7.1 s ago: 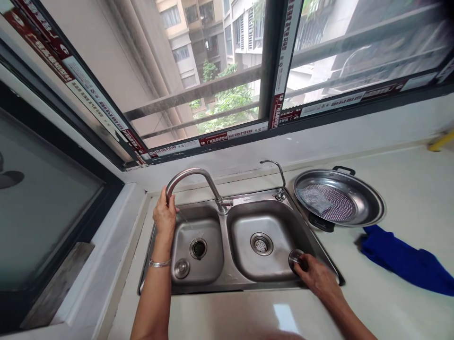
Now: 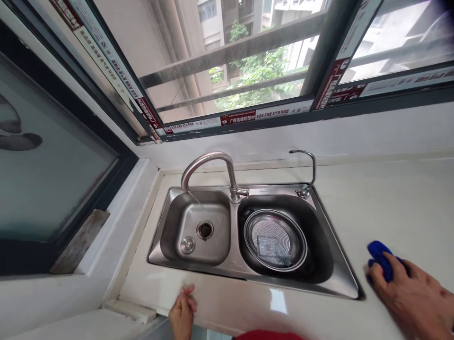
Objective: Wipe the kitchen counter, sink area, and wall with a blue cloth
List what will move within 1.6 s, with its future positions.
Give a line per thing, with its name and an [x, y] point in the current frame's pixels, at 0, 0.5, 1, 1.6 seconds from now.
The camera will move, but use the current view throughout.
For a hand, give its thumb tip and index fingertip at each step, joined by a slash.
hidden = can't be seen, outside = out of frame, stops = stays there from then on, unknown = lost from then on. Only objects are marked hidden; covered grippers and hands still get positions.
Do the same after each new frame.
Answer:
blue cloth: [387, 262] [413, 244] [394, 271] [400, 296]
left hand: [185, 289]/[192, 290] [188, 292]/[197, 291] [188, 289]/[196, 290] [244, 210]/[241, 209]
right hand: [375, 267]/[385, 248] [371, 215]/[384, 219] [353, 259]/[354, 243] [355, 279]/[361, 264]

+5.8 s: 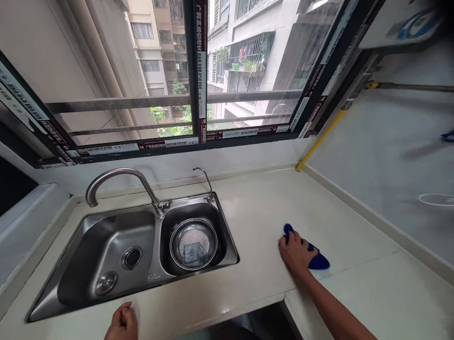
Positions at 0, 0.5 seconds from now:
blue cloth: [306, 249] [214, 278]
right hand: [286, 238]/[287, 231] [191, 300]/[189, 276]

